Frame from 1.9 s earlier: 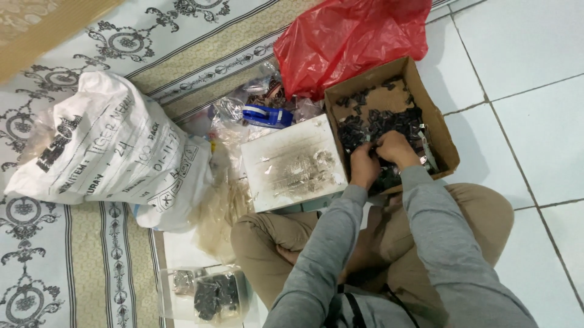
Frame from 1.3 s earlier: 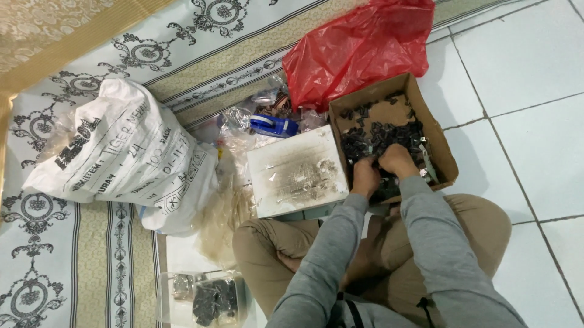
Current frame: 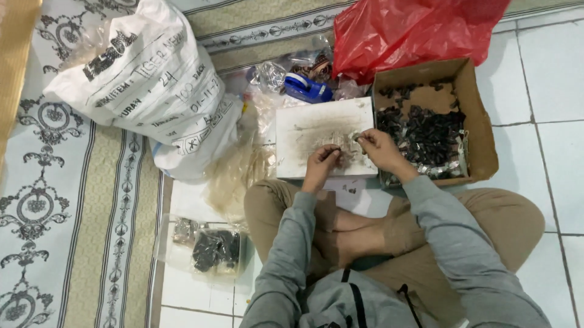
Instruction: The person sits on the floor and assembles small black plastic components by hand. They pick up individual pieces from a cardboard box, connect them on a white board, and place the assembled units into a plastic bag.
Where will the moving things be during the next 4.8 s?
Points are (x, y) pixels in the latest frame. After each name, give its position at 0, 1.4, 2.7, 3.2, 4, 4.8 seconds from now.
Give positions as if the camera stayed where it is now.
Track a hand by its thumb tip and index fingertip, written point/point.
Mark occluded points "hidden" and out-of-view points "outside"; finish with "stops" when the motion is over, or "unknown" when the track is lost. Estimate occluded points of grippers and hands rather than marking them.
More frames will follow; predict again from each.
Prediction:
small black plastic piece: (337, 149) (341, 151) (356, 111) stops
small metal clip: (356, 138) (345, 149) hidden hidden hidden hidden
left hand: (338, 151)/(340, 147) (343, 154)/(343, 148) (359, 113)/(359, 110) (358, 115)/(357, 104) (347, 158)/(348, 145) (345, 159)/(345, 146)
right hand: (361, 140)/(359, 141) (345, 151)/(346, 156) (359, 142)/(359, 136) (358, 143)/(360, 136) (408, 140)/(408, 132) (395, 142)/(395, 141)

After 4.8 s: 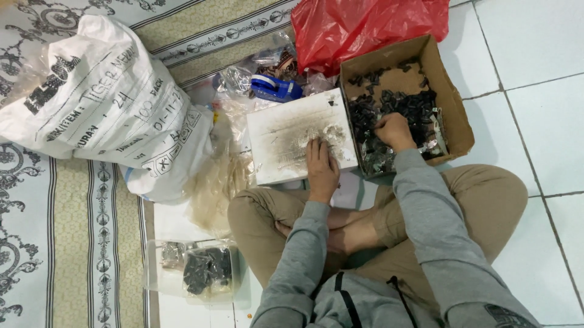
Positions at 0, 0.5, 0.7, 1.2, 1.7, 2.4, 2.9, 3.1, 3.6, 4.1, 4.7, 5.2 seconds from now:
small black plastic piece: hidden (361, 133) (359, 135) (343, 134) (341, 133) (316, 138) (306, 137) (313, 136) (314, 136) (310, 132) stops
small metal clip: hidden hidden hidden hidden hidden (341, 127) (324, 136) (323, 135) (320, 135) hidden hidden hidden
left hand: (329, 155)/(327, 143) (359, 150)/(347, 136) (360, 141)/(358, 134) (342, 134)/(343, 128) (343, 135)/(343, 129) (319, 142)/(317, 134) (308, 139)/(309, 132) (313, 139)/(311, 132) (315, 138)/(313, 132) stops
right hand: (376, 130)/(376, 129) (360, 131)/(363, 130) (360, 133)/(364, 132) (372, 142)/(373, 140) (375, 140)/(373, 143) (342, 125)/(341, 126) (324, 137)/(323, 136) (324, 135)/(323, 134) (322, 137)/(321, 135) (319, 136)/(321, 130) stops

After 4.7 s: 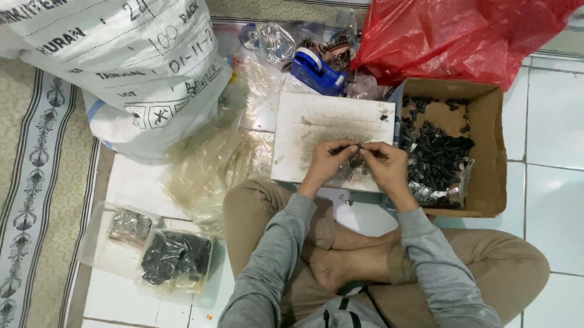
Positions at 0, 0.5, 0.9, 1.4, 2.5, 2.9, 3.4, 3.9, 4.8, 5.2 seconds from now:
small black plastic piece: (360, 145) (359, 143) (361, 141) (378, 117) (375, 117) (381, 116) stops
left hand: (357, 147)/(358, 141) (355, 144)/(356, 137) (357, 143)/(358, 136) (370, 142)/(364, 120) (379, 142)/(369, 116) (379, 142)/(367, 116) (399, 163)/(404, 156) (393, 157)/(392, 160) (429, 153)/(428, 148) (391, 163)/(394, 160)
right hand: (360, 150)/(361, 146) (362, 148)/(364, 143) (361, 147)/(366, 138) (384, 116)/(382, 114) (377, 121)/(376, 107) (421, 128)/(423, 118) (438, 170)/(435, 160) (424, 167)/(423, 159) (412, 154)/(407, 154) (425, 153)/(420, 150)

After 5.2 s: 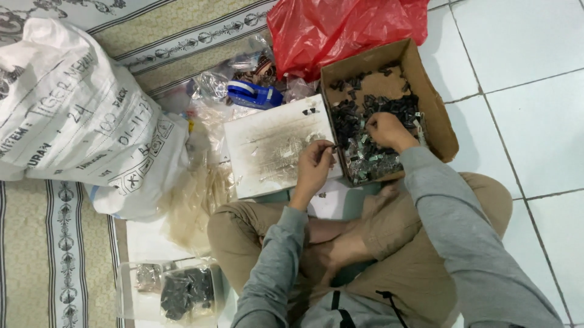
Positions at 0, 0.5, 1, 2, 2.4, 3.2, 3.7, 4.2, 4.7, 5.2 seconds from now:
small black plastic piece: (331, 149) (297, 155) (325, 146) (351, 141) (360, 139) (315, 144) stops
left hand: (328, 149)/(331, 145) (298, 157)/(301, 152) (332, 149)/(334, 142) (376, 142)/(377, 145) (358, 143)/(360, 135) (316, 150)/(316, 143) stops
right hand: (369, 127)/(368, 125) (316, 153)/(313, 152) (376, 131)/(376, 131) (400, 125)/(397, 135) (381, 113)/(378, 113) (323, 141)/(321, 142) (322, 145)/(320, 145) (324, 150)/(322, 150) (328, 142)/(327, 144) (327, 146)/(325, 148)

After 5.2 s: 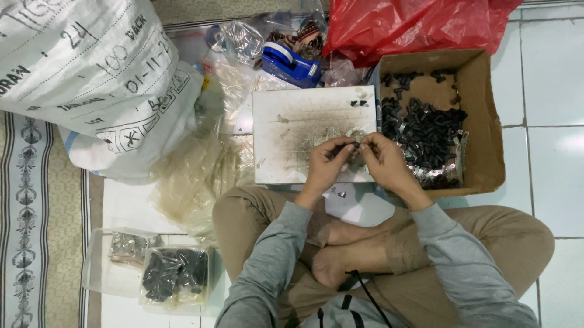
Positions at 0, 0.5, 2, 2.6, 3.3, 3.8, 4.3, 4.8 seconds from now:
small black plastic piece: (356, 144) (357, 140) (343, 101) stops
small black plastic piece: hidden hidden hidden hidden hidden (409, 134) (400, 139) (397, 140)
left hand: (352, 145)/(354, 138) (350, 143)/(352, 135) (352, 129)/(336, 104) (351, 134)/(334, 111) (397, 153)/(396, 146) (420, 139)/(408, 135) (402, 142)/(398, 135) (398, 141)/(394, 135)
right hand: (364, 146)/(360, 147) (363, 139)/(358, 137) (349, 105)/(349, 97) (419, 145)/(420, 137) (384, 149)/(383, 153) (406, 141)/(404, 137) (383, 144)/(380, 138) (383, 142)/(381, 148)

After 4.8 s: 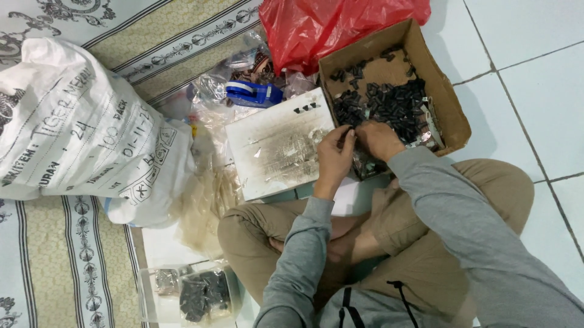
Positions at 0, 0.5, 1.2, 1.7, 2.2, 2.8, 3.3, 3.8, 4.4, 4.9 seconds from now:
small black plastic piece: (352, 129) (311, 149) (317, 147) (317, 149) (313, 145) (311, 147) (310, 142) (292, 117) stops
left hand: (351, 130)/(350, 126) (312, 153)/(310, 145) (315, 152)/(313, 146) (314, 152)/(313, 146) (311, 147)/(310, 141) (311, 149)/(309, 142) (310, 146)/(309, 138) (297, 141)/(277, 125) (305, 139)/(285, 121) (303, 138)/(284, 120)
right hand: (361, 132)/(363, 139) (338, 134)/(335, 133) (322, 144)/(319, 143) (324, 149)/(321, 147) (319, 147)/(314, 141) (313, 148)/(313, 146) (311, 145)/(311, 137) (295, 118)/(293, 115) stops

